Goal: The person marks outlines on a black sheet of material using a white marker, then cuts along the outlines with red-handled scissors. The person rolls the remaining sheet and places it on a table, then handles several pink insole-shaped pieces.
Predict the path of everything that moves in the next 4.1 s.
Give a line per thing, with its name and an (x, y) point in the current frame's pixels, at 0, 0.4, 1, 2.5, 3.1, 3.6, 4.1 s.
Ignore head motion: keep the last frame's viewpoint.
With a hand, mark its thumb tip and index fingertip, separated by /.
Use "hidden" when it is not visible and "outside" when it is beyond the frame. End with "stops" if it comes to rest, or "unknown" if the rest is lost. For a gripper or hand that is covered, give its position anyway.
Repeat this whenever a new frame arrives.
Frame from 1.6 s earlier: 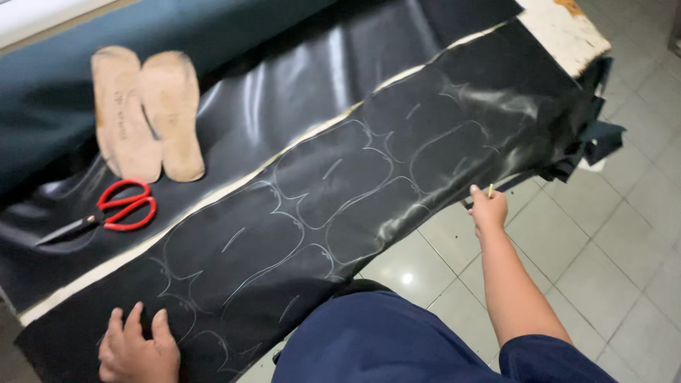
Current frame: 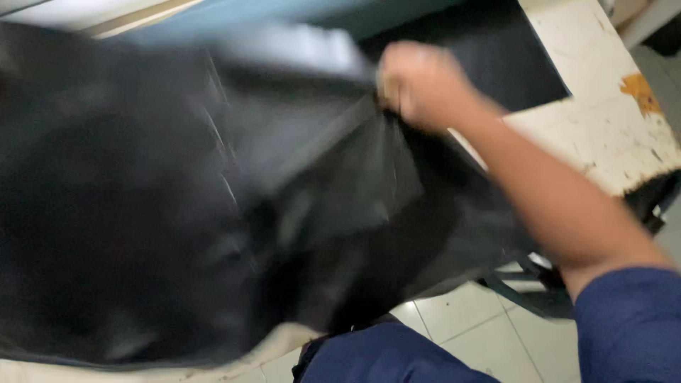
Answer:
black sheet with white outlines and teal backing: (234, 191) (263, 99) (272, 112) (295, 148) (275, 128) stops
red-handled scissors: (44, 240) (44, 240) (44, 240) (44, 240) (44, 240) (68, 240) (94, 240)
thin gold marking pen: hidden (457, 16) (415, 236) hidden (309, 245) (313, 271) (305, 259)
left hand: (61, 255)/(53, 257) (148, 133)/(134, 129) (365, 238)/(377, 247) (335, 250)/(339, 260) (83, 247)/(47, 246) unknown
right hand: (383, 90)/(387, 88) (452, 71)/(465, 51) (403, 242)/(404, 233) (473, 235)/(477, 228) (309, 256)/(311, 233) (310, 272)/(321, 245) (356, 284)/(350, 277)

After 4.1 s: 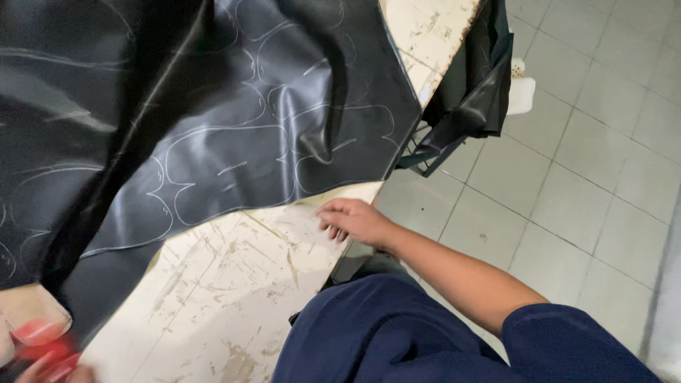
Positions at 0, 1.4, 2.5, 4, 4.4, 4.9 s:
black sheet with white outlines and teal backing: (170, 128) (225, 123) (218, 121) (202, 122) (192, 121) (192, 118)
red-handled scissors: (45, 351) (460, 235) (415, 205) (415, 161) (407, 163) (407, 145)
left hand: (77, 316)/(20, 314) (387, 166)/(406, 169) (403, 176)/(409, 181) (402, 190)/(404, 203) (397, 179)/(404, 190) (404, 174)/(412, 188)
right hand: (323, 216)/(315, 217) (474, 230)/(461, 233) (421, 192)/(418, 207) (415, 144)/(410, 162) (411, 148)/(405, 161) (412, 127)/(401, 147)

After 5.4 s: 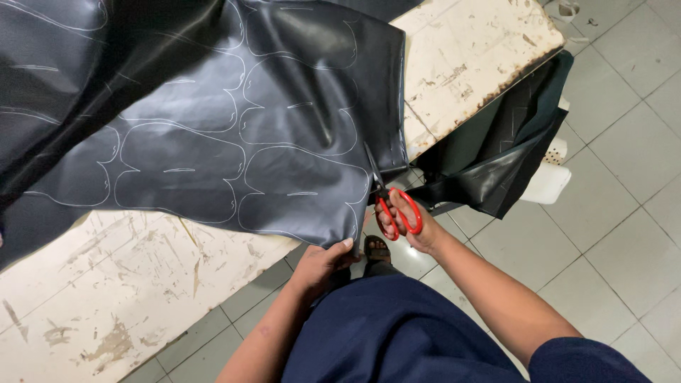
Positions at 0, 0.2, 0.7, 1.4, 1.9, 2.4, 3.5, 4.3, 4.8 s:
black sheet with white outlines and teal backing: (176, 106) (173, 109) (172, 111) (172, 105) (168, 98) (166, 103) (167, 108) (154, 109) (155, 110)
red-handled scissors: (389, 200) (397, 198) (394, 203) (377, 191) (374, 172) (372, 167) (368, 149) (369, 127) (378, 115)
left hand: (348, 240)/(356, 251) (348, 241)/(356, 251) (348, 242)/(357, 254) (345, 246)/(349, 262) (337, 247)/(343, 245) (316, 267)/(321, 251) (289, 299)/(296, 305) (271, 296)/(282, 284) (279, 295)/(291, 289)
right hand: (396, 189)/(381, 210) (402, 186)/(388, 208) (398, 193)/(386, 210) (378, 178)/(368, 196) (373, 159)/(359, 174) (371, 159)/(361, 175) (365, 136)/(351, 159) (365, 107)/(357, 130) (375, 100)/(364, 118)

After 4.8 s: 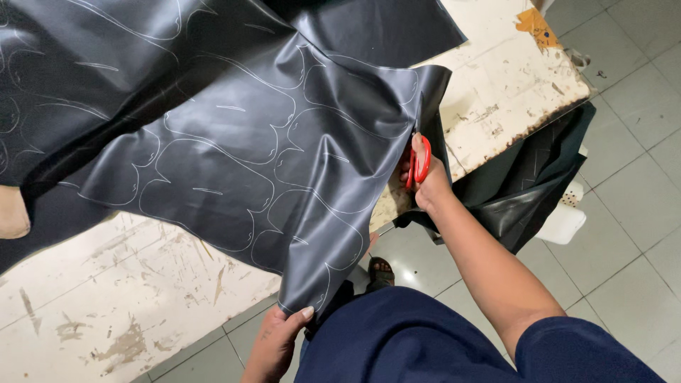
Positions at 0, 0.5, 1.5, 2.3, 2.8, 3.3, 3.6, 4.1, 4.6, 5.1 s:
black sheet with white outlines and teal backing: (213, 122) (211, 125) (212, 130) (224, 155) (211, 145) (252, 170) (246, 167) (232, 158) (227, 154) (221, 149)
red-handled scissors: (417, 147) (420, 143) (430, 109) (451, 93) stops
left hand: (308, 311)/(318, 306) (314, 310)/(318, 315) (314, 310)/(321, 317) (312, 325)/(322, 304) (282, 331)/(296, 327) (325, 381)/(301, 371) outside/(295, 376) (294, 342)/(288, 341) (282, 338)/(271, 353) (290, 326)/(277, 328)
right hand: (417, 133)/(402, 148) (416, 131)/(412, 150) (430, 90)/(420, 111) (394, 183)/(367, 146) (405, 159)/(383, 159) (414, 178)/(400, 181) (395, 174)/(387, 175) (382, 167)/(373, 170) (376, 170)/(366, 164) (377, 173)/(358, 162)

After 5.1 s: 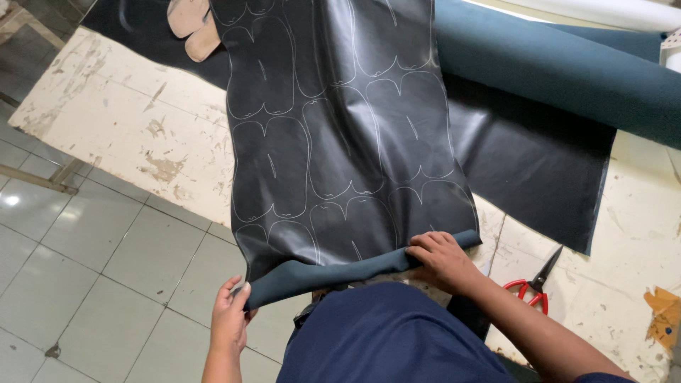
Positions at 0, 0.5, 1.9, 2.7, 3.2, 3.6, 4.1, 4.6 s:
black sheet with white outlines and teal backing: (343, 144) (340, 150) (316, 101) (293, 41) outside (320, 163) (354, 155) (365, 139)
left hand: (246, 287)/(240, 277) (234, 312)/(233, 299) (257, 235)/(241, 204) unknown
right hand: (413, 273)/(409, 250) (412, 249)/(413, 239) (364, 191)/(361, 169) unknown

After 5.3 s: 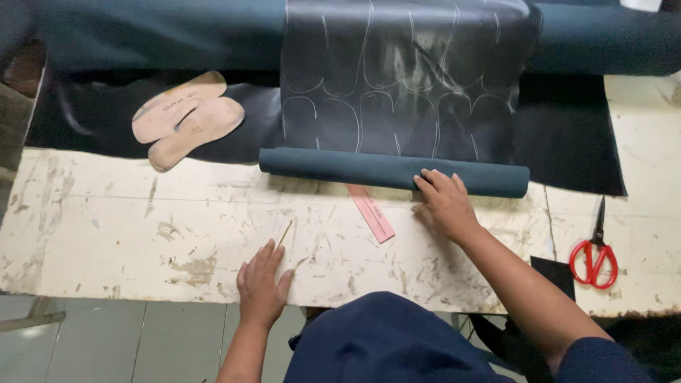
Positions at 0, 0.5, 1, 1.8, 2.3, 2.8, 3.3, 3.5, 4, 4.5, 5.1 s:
black sheet with white outlines and teal backing: (399, 112) (371, 134) (289, 197) (338, 204) (324, 178) (331, 181) (325, 165) (319, 152) (276, 78) (222, 70) (348, 236)
left hand: (289, 274)/(280, 248) (272, 246)/(256, 218) (207, 230)/(83, 211) (260, 336)/(226, 323) (250, 307)/(210, 297) (245, 317)/(226, 313) (217, 320)/(198, 323) (203, 330)/(185, 336) (224, 312)/(207, 313) (230, 289)/(240, 276) (240, 326)/(259, 306)

